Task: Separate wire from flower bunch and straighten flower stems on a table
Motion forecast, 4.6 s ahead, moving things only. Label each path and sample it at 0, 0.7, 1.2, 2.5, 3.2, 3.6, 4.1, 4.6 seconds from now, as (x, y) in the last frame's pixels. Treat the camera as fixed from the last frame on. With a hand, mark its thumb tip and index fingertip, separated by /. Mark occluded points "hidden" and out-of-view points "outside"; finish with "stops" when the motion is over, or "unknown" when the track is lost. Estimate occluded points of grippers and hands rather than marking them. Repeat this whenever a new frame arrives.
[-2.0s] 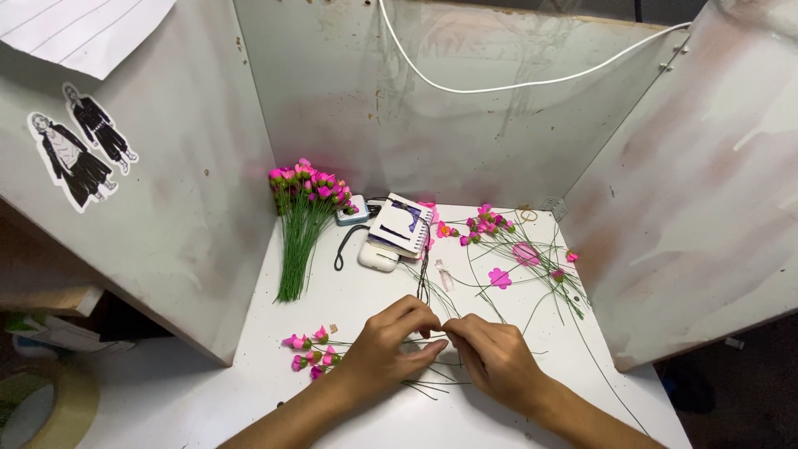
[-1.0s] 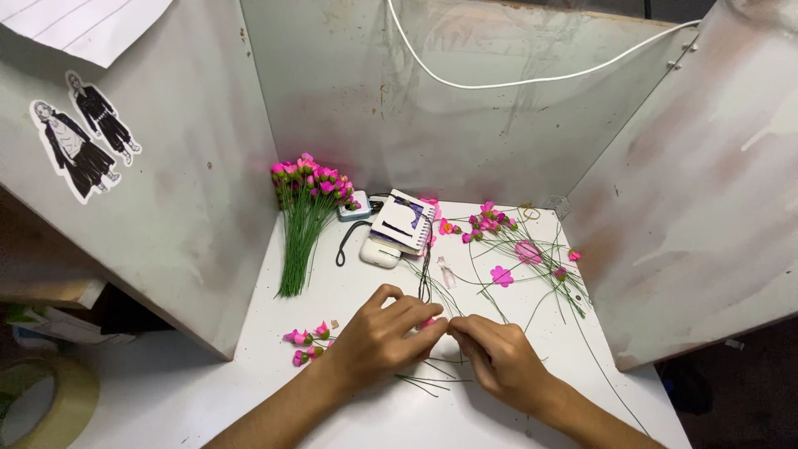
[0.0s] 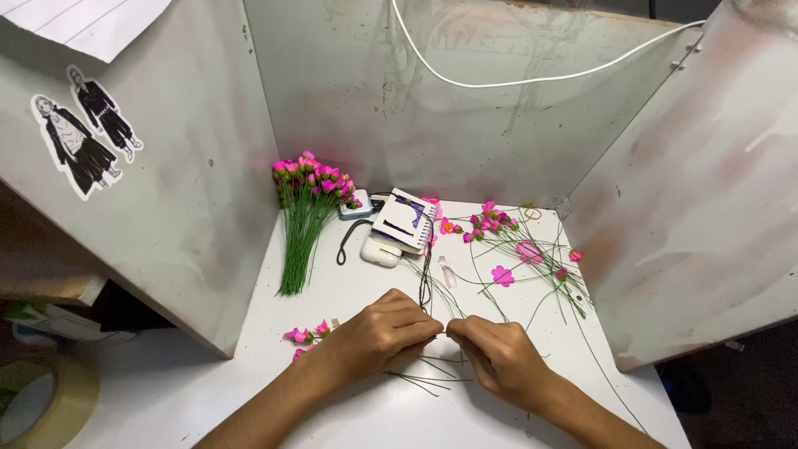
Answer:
small bunch of pink flowers: (309, 339) (309, 339) (309, 339) (309, 339) (329, 351) (337, 352) (348, 326) (346, 297)
left hand: (427, 327)/(435, 333) (439, 339)/(437, 338) (422, 333)/(409, 345) (290, 345)/(292, 339) (327, 358)/(333, 338) (323, 362)/(335, 326) (279, 323)/(303, 296) (303, 268)/(340, 234)
right hand: (457, 336)/(449, 333) (457, 339)/(447, 337) (480, 334)/(461, 340) (509, 344)/(490, 342) (411, 359)/(409, 338) (382, 345)/(386, 343) (398, 340)/(392, 341) (379, 315)/(368, 329)

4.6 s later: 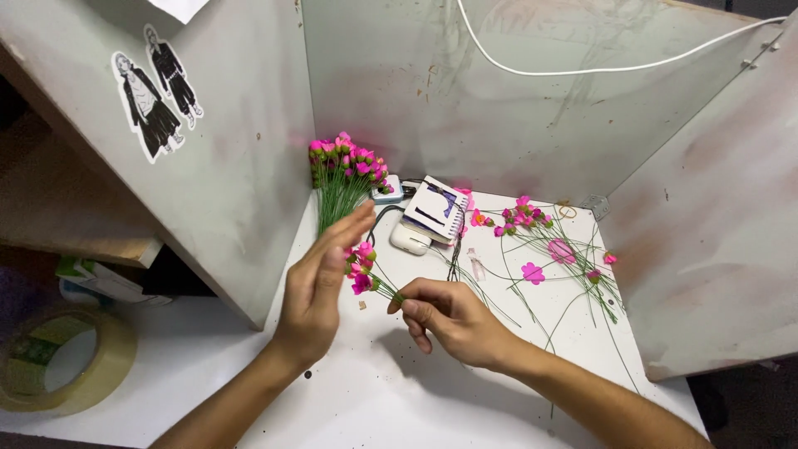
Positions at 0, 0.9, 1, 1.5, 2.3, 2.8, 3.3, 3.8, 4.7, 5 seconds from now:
small bunch of pink flowers: (377, 282) (343, 341) (341, 349) (371, 375) stops
left hand: (338, 249)/(374, 218) (294, 267)/(339, 251) (303, 263)/(346, 254) (316, 251)/(347, 249) (321, 257)/(348, 253) (395, 248)/(418, 247) (375, 248)/(392, 252) (392, 266)/(398, 266) (440, 312)/(433, 269) (429, 301)/(431, 285)
right hand: (404, 302)/(391, 314) (368, 348)/(382, 353) (373, 349)/(390, 358) (560, 68)/(582, 11) (593, 83)/(617, 21) (484, 307)/(488, 300) (507, 270)/(510, 262) (519, 236)/(510, 226) (445, 280)/(447, 280) (443, 292)/(445, 294)

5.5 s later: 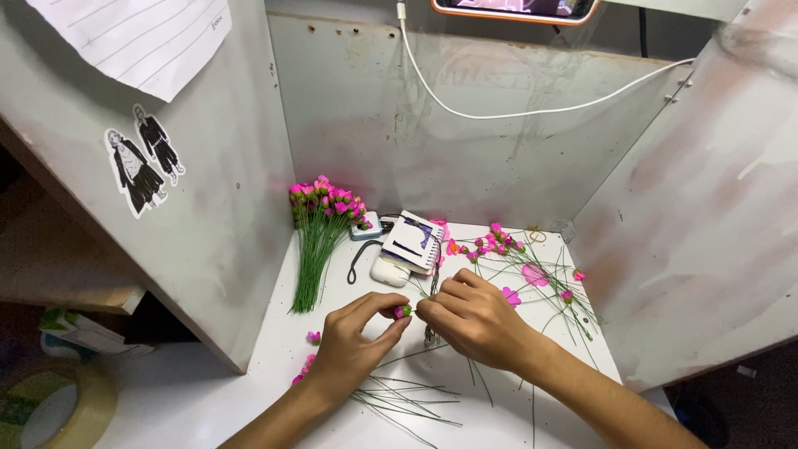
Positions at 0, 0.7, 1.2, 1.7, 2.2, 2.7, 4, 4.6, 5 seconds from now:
pink flower on wire stem: (401, 311) (401, 313) (407, 312) (407, 311) (406, 310) (401, 318) (404, 330) (391, 327) (392, 325)
left hand: (408, 320)/(408, 304) (398, 314)/(403, 308) (400, 312)/(403, 317) (399, 310)/(400, 316) (407, 316)/(404, 299) (408, 328)/(406, 317) (402, 328)/(405, 325) (402, 329)/(407, 324) (404, 329)/(418, 314)
right hand: (420, 309)/(425, 314) (430, 302)/(402, 300) (419, 318)/(403, 304) (417, 312)/(423, 311) (415, 315)/(418, 310) (415, 316)/(421, 312) (412, 332)/(418, 338) (422, 310)/(423, 314) (427, 308)/(426, 312)

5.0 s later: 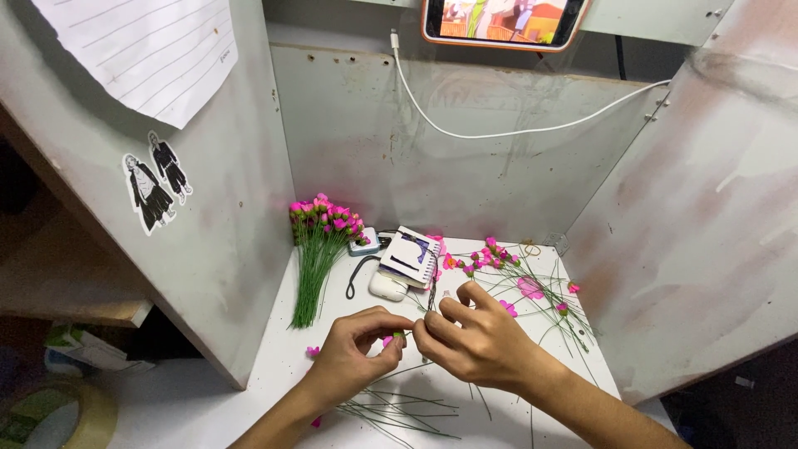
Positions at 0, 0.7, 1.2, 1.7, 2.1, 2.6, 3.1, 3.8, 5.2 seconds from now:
pink flower on wire stem: (391, 338) (397, 337) (399, 333) (401, 331) (384, 330) (342, 343) (331, 346) hidden hidden
pink flower on wire stem: hidden hidden hidden hidden (468, 269) (468, 269) (468, 269) hidden (448, 225)
left hand: (403, 342)/(418, 328) (404, 340)/(392, 343) (399, 326)/(406, 324) (399, 329)/(408, 330) (371, 330)/(387, 333) (308, 359)/(340, 344) (312, 360)/(331, 348) (333, 391)/(347, 381) (443, 224)/(448, 216)
right hand: (426, 320)/(425, 324) (429, 316)/(430, 322) (424, 325)/(421, 325) (428, 317)/(425, 322) (446, 318)/(445, 332) (472, 337)/(468, 347) (553, 325)/(548, 338) (465, 265)/(468, 262) (453, 227)/(449, 228)

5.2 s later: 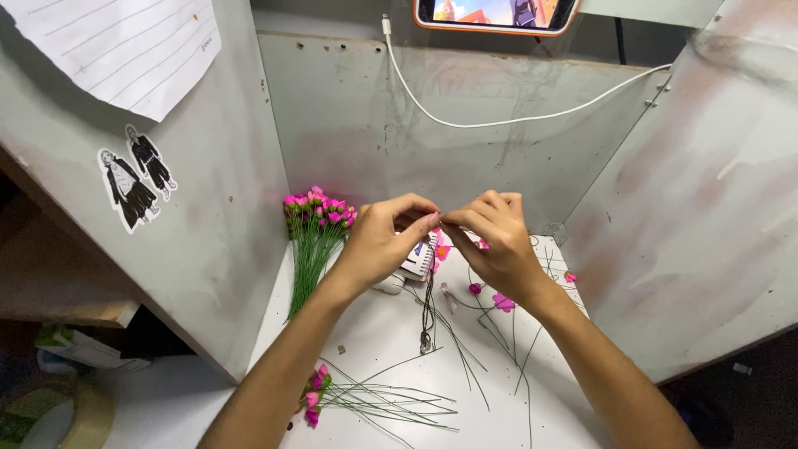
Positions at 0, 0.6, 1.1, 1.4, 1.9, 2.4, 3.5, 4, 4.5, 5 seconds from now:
pink flower on wire stem: (440, 222) (434, 227) (433, 230) (433, 231) (440, 236) (438, 241) (438, 241) (439, 241) (439, 232) (439, 231)
left hand: (435, 221)/(441, 212) (427, 218)/(435, 221) (430, 213)/(413, 250) (433, 216)/(406, 242) (443, 226)/(431, 255) (437, 222)/(429, 257) (441, 220)/(424, 238) (440, 220)/(434, 233) (436, 228)/(447, 221) (439, 236)/(451, 224)
right hand: (446, 223)/(442, 224) (456, 220)/(450, 227) (448, 232)/(444, 236) (445, 231)/(441, 236) (439, 237)/(448, 264) (448, 248)/(436, 267) (441, 243)/(436, 261) (450, 240)/(438, 256) (455, 239)/(436, 244) (451, 242)/(435, 246)

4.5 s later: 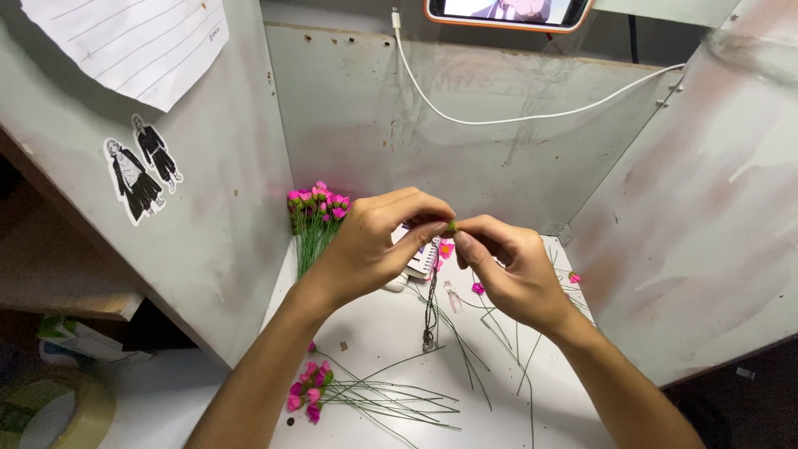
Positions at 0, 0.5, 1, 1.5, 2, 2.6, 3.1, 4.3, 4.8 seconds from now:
pink flower on wire stem: (449, 228) (448, 227) (449, 250) (462, 254) (466, 243) (465, 240) (458, 232) (458, 244) (457, 243)
left hand: (446, 225)/(457, 217) (448, 233)/(461, 220) (446, 240)/(446, 254) (452, 236)/(453, 260) (466, 250)/(473, 239) (462, 240)/(471, 240) (454, 235)/(469, 224) (451, 236)/(449, 247) (448, 237)/(456, 242)
right hand: (463, 236)/(444, 241) (460, 239)/(443, 242) (457, 250)/(452, 266) (459, 255)/(460, 269) (472, 245)/(459, 253) (471, 247)/(452, 241) (477, 239)/(464, 236) (483, 245)/(465, 247) (489, 241)/(470, 244)

